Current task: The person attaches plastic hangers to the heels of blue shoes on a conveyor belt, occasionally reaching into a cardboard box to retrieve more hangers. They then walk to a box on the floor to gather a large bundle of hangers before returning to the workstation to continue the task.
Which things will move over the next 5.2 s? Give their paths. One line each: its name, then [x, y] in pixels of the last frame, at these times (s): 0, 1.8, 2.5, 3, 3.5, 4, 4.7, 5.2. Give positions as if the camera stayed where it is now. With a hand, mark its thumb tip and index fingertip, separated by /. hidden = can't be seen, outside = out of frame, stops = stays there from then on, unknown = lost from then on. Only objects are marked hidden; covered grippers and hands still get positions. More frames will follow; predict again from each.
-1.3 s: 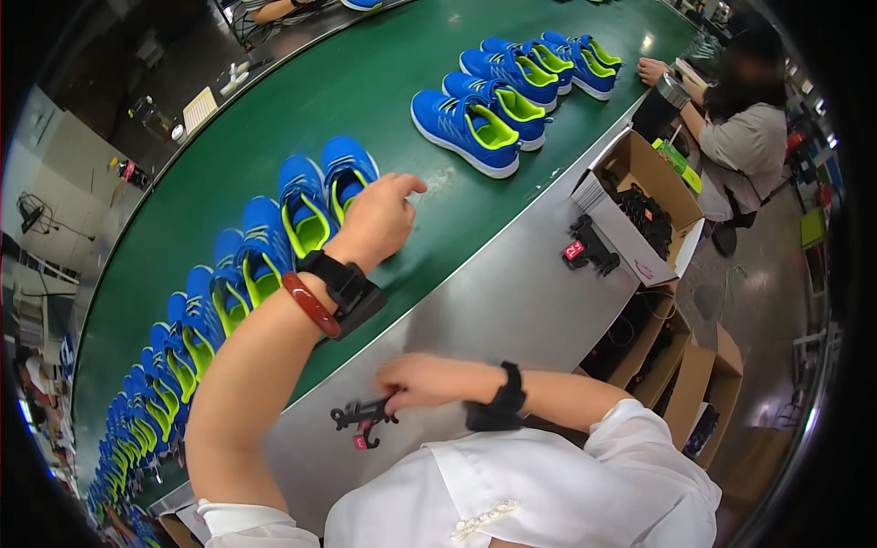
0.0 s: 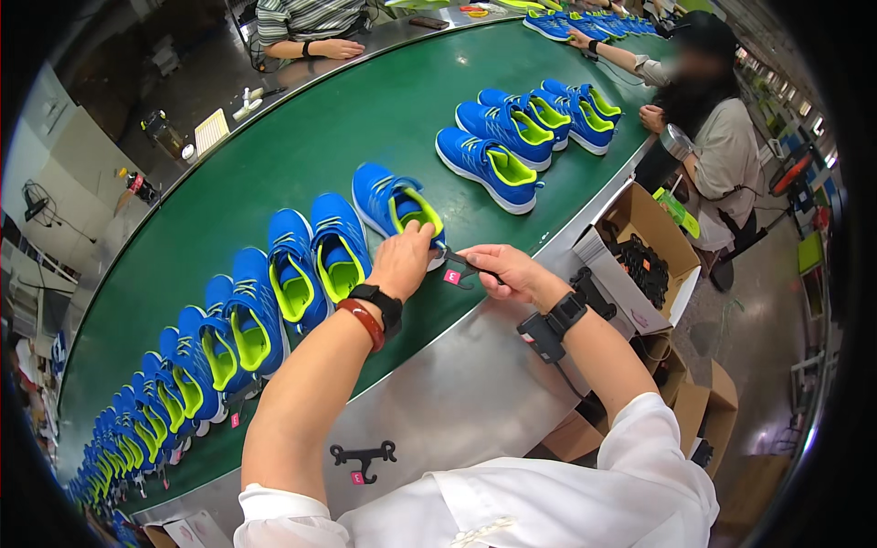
black plastic hanger with pink tag: [463, 266] [394, 284] [387, 298] [390, 314] stops
black plastic hanger with pink tag: [363, 459] [363, 459] [363, 459] [363, 459] [441, 369] [493, 234] [476, 234] [484, 225]
blue sneaker with green lining: [397, 208] [353, 233] [346, 237] [355, 245] stops
blue sneaker with green lining: [504, 133] [504, 133] [471, 153] [446, 200] [452, 187] [447, 184] [441, 188] [440, 190]
blue sneaker with green lining: [528, 116] [528, 116] [504, 127] [495, 180] stops
left hand: [432, 254]/[435, 231] [378, 289]/[390, 274] [389, 293]/[396, 285] [382, 265]/[396, 249] [453, 225]/[466, 203] [459, 220]/[470, 209] [463, 238]/[478, 218] [460, 240]/[472, 228]
right hand: [471, 261]/[458, 264] [457, 207]/[435, 187] [508, 175]/[516, 152] [418, 417]/[407, 402] [460, 372]/[454, 358] [501, 252]/[499, 232] [515, 200]/[506, 196] [508, 227]/[512, 210]

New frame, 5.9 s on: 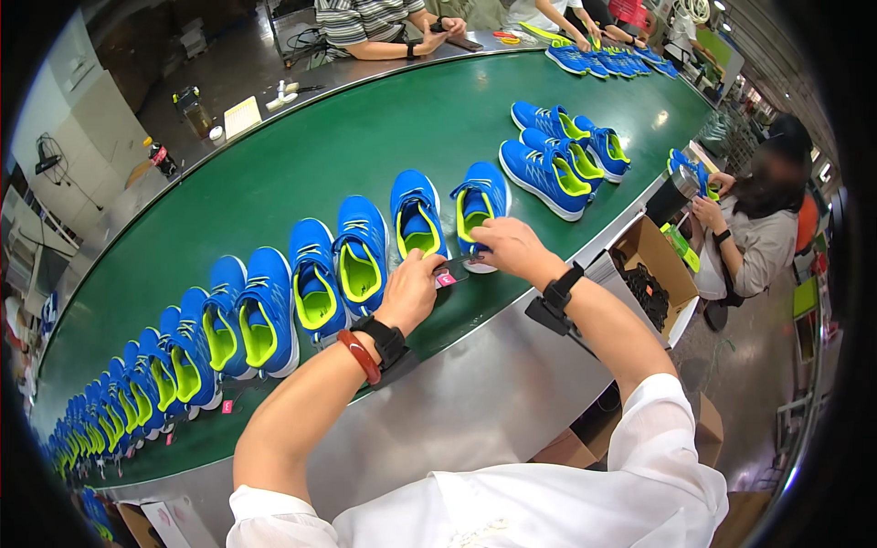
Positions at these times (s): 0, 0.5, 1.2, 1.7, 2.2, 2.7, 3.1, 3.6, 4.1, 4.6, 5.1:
blue sneaker with green lining: [481, 212] [452, 216] [452, 216] [452, 216] [452, 216] hidden hidden hidden hidden hidden hidden
left hand: [434, 275]/[446, 266] [421, 358]/[428, 315] [310, 524]/[286, 513] [309, 527]/[295, 514] [318, 521]/[303, 508] [331, 518]/[312, 504] [345, 514]/[319, 501] outside outside outside outside
right hand: [486, 263]/[482, 250] [486, 304]/[487, 275] [497, 275]/[499, 274] [502, 272]/[501, 268] [400, 449]/[383, 447] outside unknown

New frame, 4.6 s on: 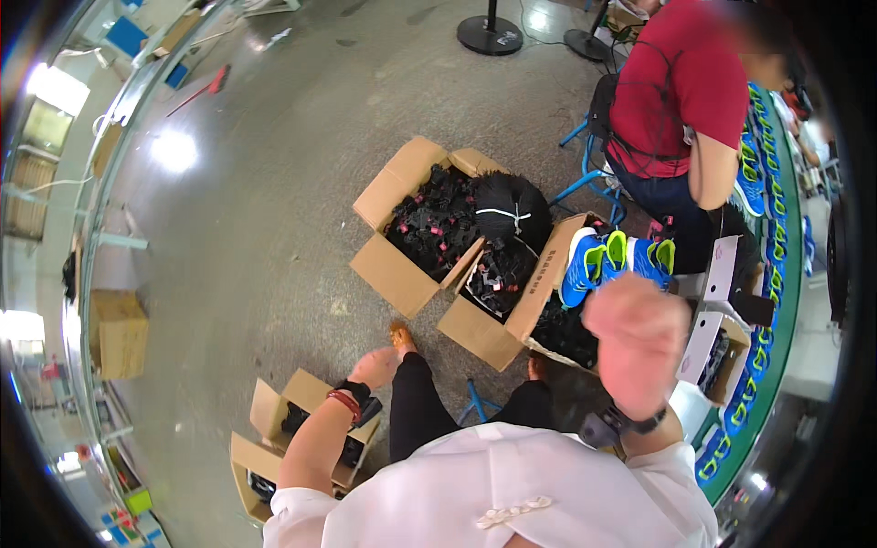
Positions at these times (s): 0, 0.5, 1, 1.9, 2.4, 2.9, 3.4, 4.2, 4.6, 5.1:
large bunch of black hangers: hidden hidden hidden [436, 220] [436, 229] [427, 237] [425, 235] [424, 243] [431, 266] [476, 380]
left hand: [394, 361]/[396, 353] [353, 262]/[358, 260] [378, 234]/[381, 221] [399, 193]/[404, 173] [399, 234]/[404, 214] [404, 243]/[409, 211] [405, 242]/[417, 221] [399, 263]/[417, 248] [393, 289]/[410, 281] [407, 400]/[437, 398]
right hand: [642, 347]/[631, 323] [465, 318]/[467, 314] [444, 265]/[443, 270] [429, 221]/[445, 220] [451, 229]/[459, 233] [440, 245]/[441, 251] [441, 234]/[430, 237] [440, 261]/[433, 255] [444, 302]/[438, 288] [465, 447]/[479, 412]

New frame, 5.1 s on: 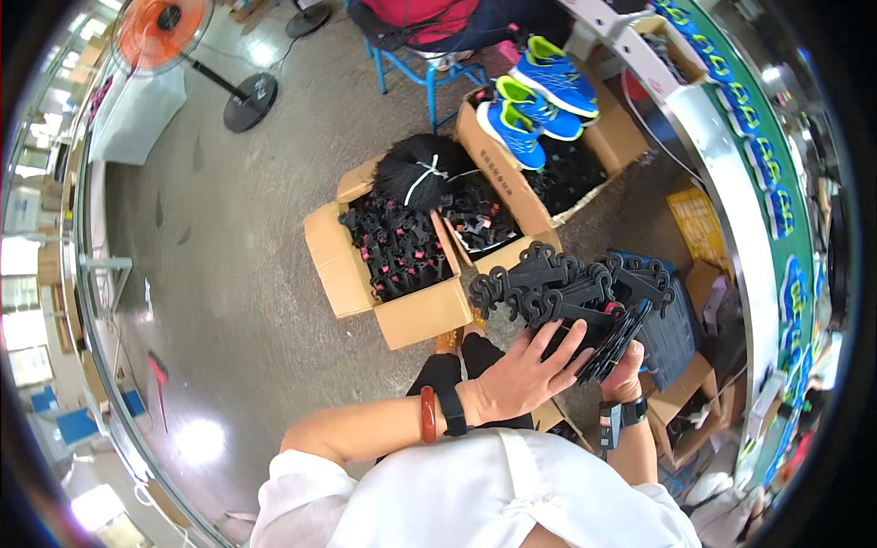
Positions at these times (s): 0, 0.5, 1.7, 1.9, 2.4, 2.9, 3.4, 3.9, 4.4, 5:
large bunch of black hangers: [575, 301] [671, 336] [726, 275] [730, 258] [737, 196] [732, 183] [739, 180] [735, 185] [739, 192] [742, 192]
left hand: [561, 379]/[575, 350] [666, 411]/[689, 388] [750, 310]/[765, 287] [754, 291]/[760, 277] [748, 212]/[764, 203] [738, 190]/[750, 183] [731, 175]/[743, 171] [727, 174]/[740, 169] [729, 177]/[740, 178] [728, 179]/[741, 182]
right hand: [631, 343]/[605, 312] [712, 393]/[690, 363] [766, 324]/[750, 305] [768, 300]/[750, 280] [766, 225]/[754, 213] [758, 209]/[745, 205] [750, 205]/[741, 213] [744, 210]/[740, 231] [754, 218]/[755, 234] [759, 279]/[758, 284]

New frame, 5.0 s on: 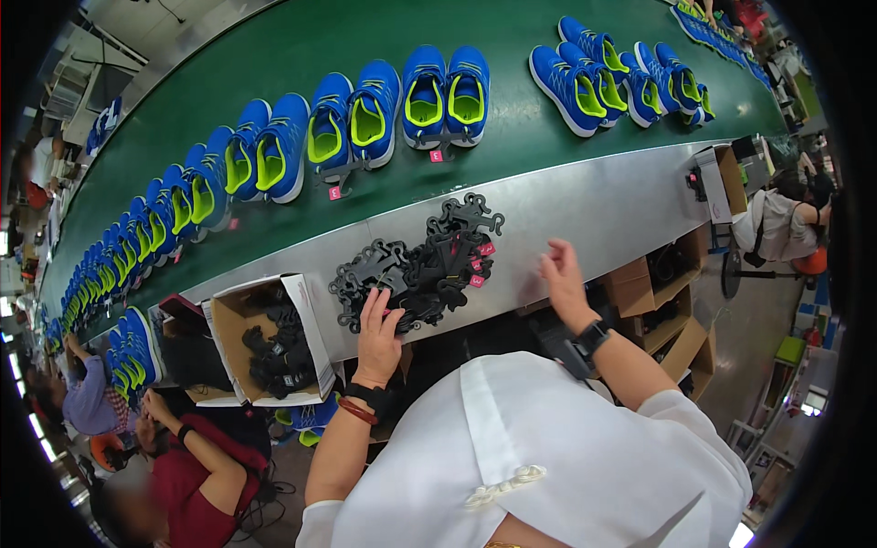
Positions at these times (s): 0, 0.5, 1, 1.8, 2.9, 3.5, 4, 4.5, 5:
large bunch of black hangers: [418, 271] [440, 250] stops
small banded stack of black hangers: hidden [370, 311] [536, 212] [578, 196] [652, 221] [639, 192] [652, 232] [651, 195] [646, 185]
left hand: [393, 330]/[402, 310] [370, 333]/[351, 320] [535, 235]/[508, 225] [575, 214]/[558, 198] [629, 237]/[638, 198] [616, 205]/[618, 204] [636, 245]/[632, 227] [628, 197]/[622, 209] [633, 194]/[625, 199]
right hand: [540, 260]/[548, 244] [573, 343]/[577, 323] [578, 290]/[574, 279] [609, 285]/[604, 279] [647, 195]/[632, 217] [639, 210]/[644, 190] [647, 200]/[646, 195] [678, 247]/[680, 245] [671, 252]/[667, 257]

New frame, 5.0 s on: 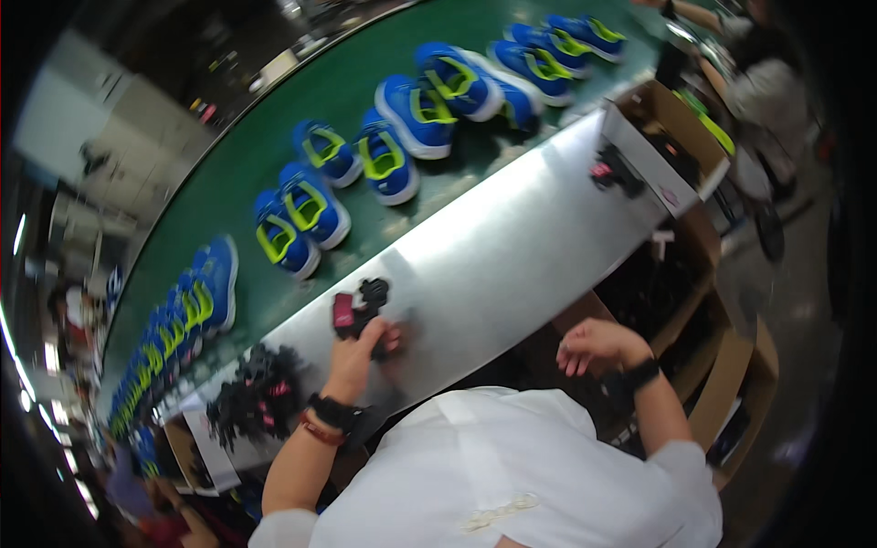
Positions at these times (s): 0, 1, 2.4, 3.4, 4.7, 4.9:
small banded stack of black hangers: [362, 312] [377, 312] [403, 295] [400, 276] [401, 239] [401, 239]
blue sneaker with green lining: [284, 234] [267, 237] [245, 238] [215, 203] stops
blue sneaker with green lining: [314, 205] [314, 205] [274, 201] [234, 176] stops
blue sneaker with green lining: [326, 152] [326, 152] [326, 152] [326, 152] [316, 177] [312, 186]
black plastic hanger with pink tag: hidden hidden [305, 265] hidden [264, 294] [264, 294]
left hand: [379, 321]/[386, 326] [291, 283]/[285, 262] [291, 289]/[299, 282] [291, 207]/[296, 186] [340, 233]/[353, 201] [342, 241]/[349, 219]
right hand: [561, 348]/[558, 356] [381, 304]/[384, 294] [332, 249]/[326, 230] [424, 286]/[410, 265] [360, 226]/[365, 238] [379, 194]/[375, 188]

